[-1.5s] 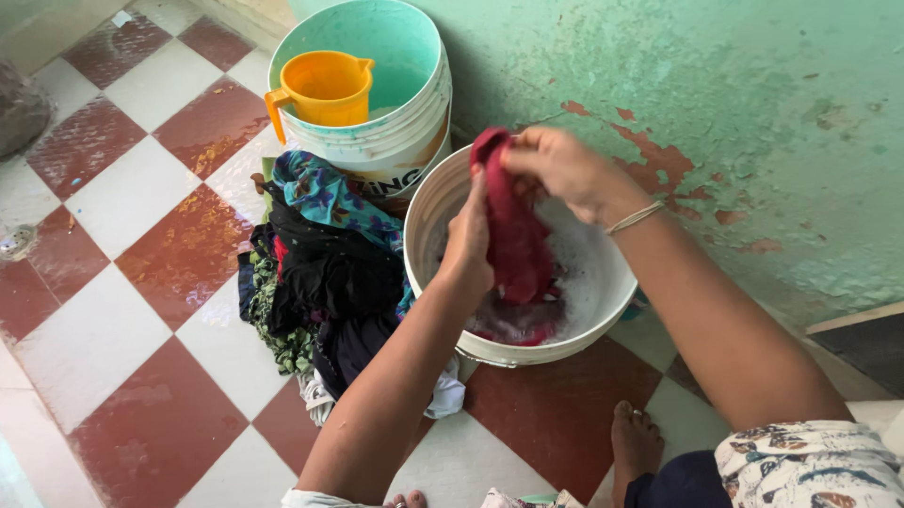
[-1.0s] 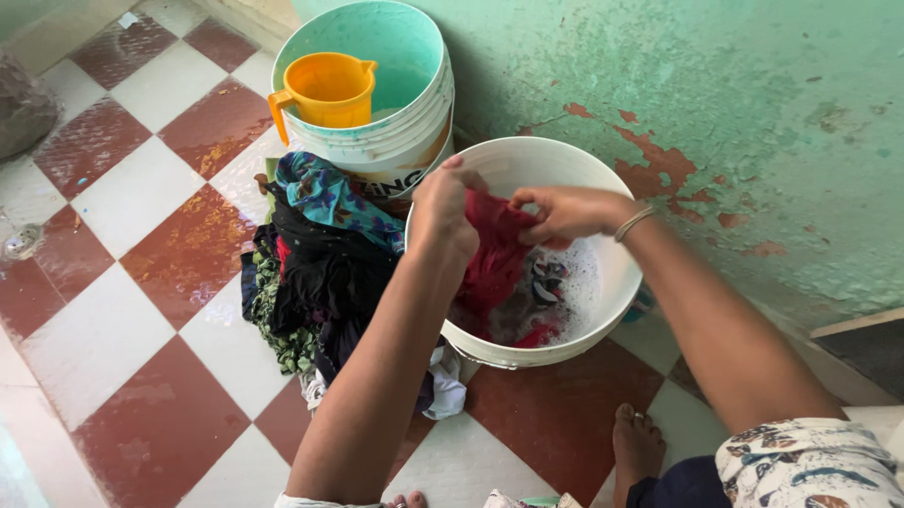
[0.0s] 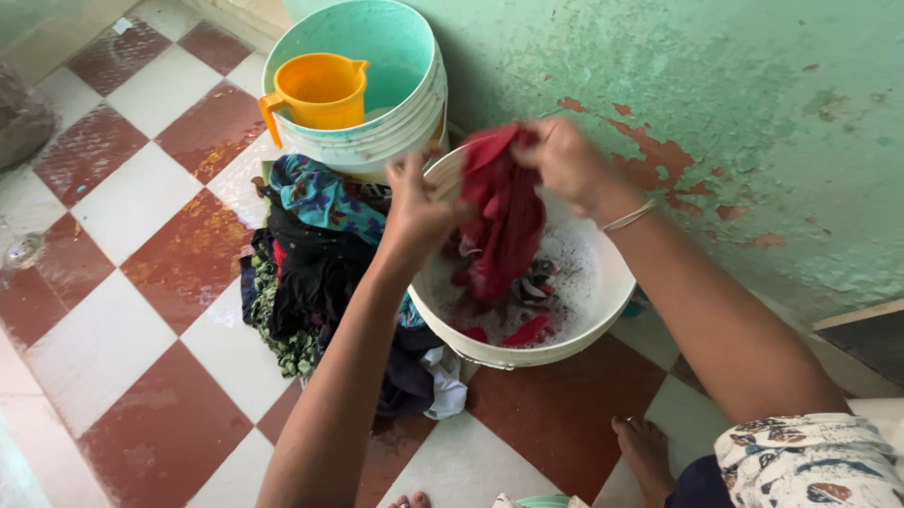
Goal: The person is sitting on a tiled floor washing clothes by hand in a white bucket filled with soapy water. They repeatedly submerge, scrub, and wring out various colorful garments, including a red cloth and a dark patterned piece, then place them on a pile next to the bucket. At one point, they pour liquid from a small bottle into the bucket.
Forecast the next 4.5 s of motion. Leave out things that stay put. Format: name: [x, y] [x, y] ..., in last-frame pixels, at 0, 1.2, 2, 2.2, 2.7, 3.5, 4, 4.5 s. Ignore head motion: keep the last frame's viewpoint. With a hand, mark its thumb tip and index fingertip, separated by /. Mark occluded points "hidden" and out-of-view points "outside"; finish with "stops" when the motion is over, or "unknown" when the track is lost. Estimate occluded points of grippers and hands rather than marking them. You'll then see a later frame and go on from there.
large maroon garment: [500, 212] [529, 163] [512, 216] [531, 163] [502, 270] [522, 296] [475, 184] [514, 168]
left hand: [469, 209]/[450, 153] [462, 176]/[476, 177] [462, 119]/[464, 138] [461, 213]/[435, 193] [448, 260]/[438, 240] [441, 261]/[442, 212] [500, 278]/[423, 179] [440, 168]/[463, 140]
right hand: [514, 146]/[500, 141] [567, 38]/[546, 33] [557, 183]/[535, 158] [564, 107]/[562, 78] [485, 314]/[473, 277] [498, 292]/[484, 274] [501, 150]/[480, 135] [605, 75]/[580, 72]

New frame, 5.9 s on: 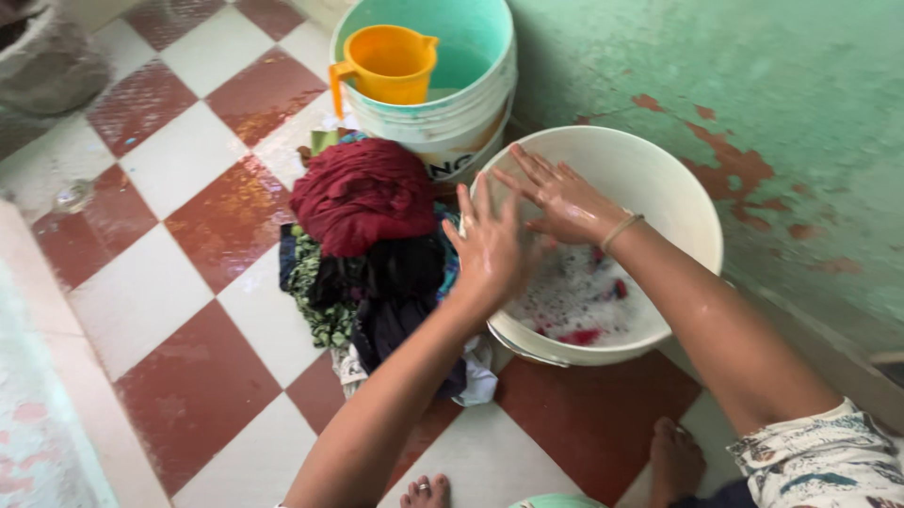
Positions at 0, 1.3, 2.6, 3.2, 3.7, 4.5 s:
small maroon cloth: hidden hidden [567, 174] [584, 259] [573, 161] [528, 286]
multicolored patterned garment: [614, 279] [614, 279] [630, 236] [583, 260] [548, 278] [548, 278]
left hand: [540, 251]/[510, 193] [482, 235]/[488, 191] [479, 222]/[491, 181] [473, 225]/[492, 180] [480, 222]/[493, 178] [492, 207]/[504, 175]
right hand: [534, 230]/[508, 178] [541, 266]/[543, 208] [590, 183]/[588, 170] [544, 283]/[533, 264] [599, 142]/[552, 126] [530, 265]/[532, 257]

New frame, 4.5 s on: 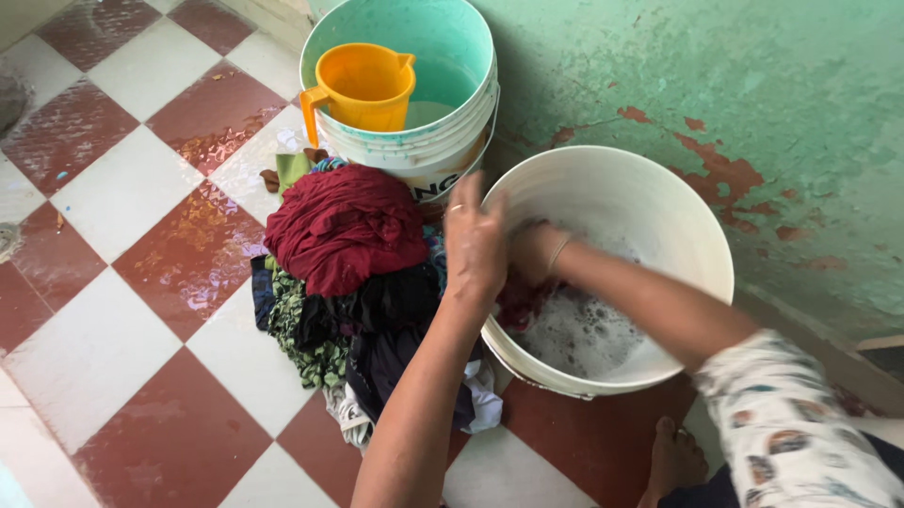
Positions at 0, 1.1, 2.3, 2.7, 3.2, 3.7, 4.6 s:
small maroon cloth: [523, 296] [334, 168] [356, 220] stops
multicolored patterned garment: [558, 298] [558, 298] [586, 238] [554, 266] [604, 192] [604, 207] [613, 180]
left hand: [492, 226]/[503, 192] [333, 159]/[316, 155] [507, 194]/[494, 186] [523, 210]/[506, 186] [578, 286]/[522, 168] [550, 199]/[554, 175] [546, 162]/[574, 148]
right hand: [523, 276]/[523, 267] [565, 206]/[572, 190] [606, 168]/[614, 173] [548, 297]/[545, 274] [644, 141]/[637, 119] [678, 178]/[672, 153] [690, 125]/[644, 130]

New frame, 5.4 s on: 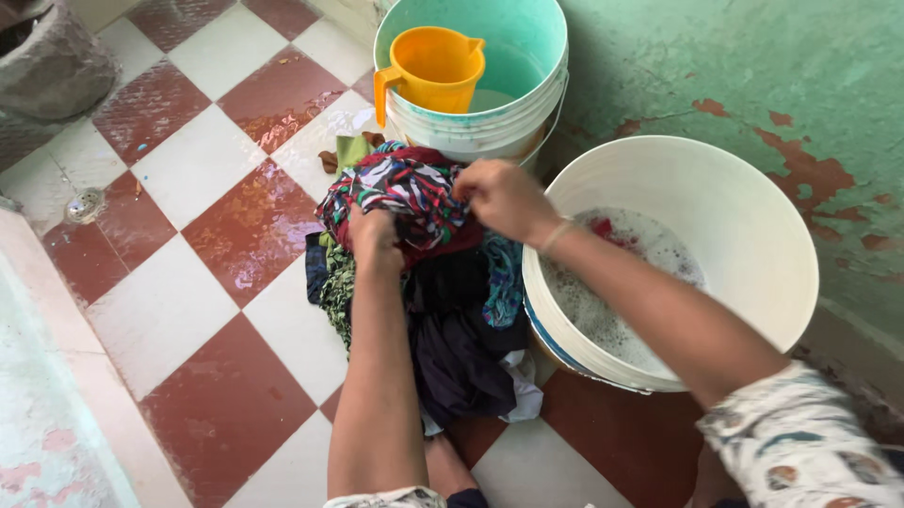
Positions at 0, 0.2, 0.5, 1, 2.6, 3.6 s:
bright red cloth: [605, 230] [605, 230] [605, 230] [619, 274] [870, 124] [411, 180]
left hand: [391, 202]/[351, 185] [484, 180]/[451, 148] [576, 240]/[569, 208] [551, 239]/[552, 218] [581, 142]/[693, 133] [385, 169]/[349, 183]
right hand: [477, 196]/[464, 194] [566, 167]/[559, 171] [602, 260]/[605, 224] [596, 352]/[586, 334] [893, 22]/[861, 21] [660, 186]/[656, 174]

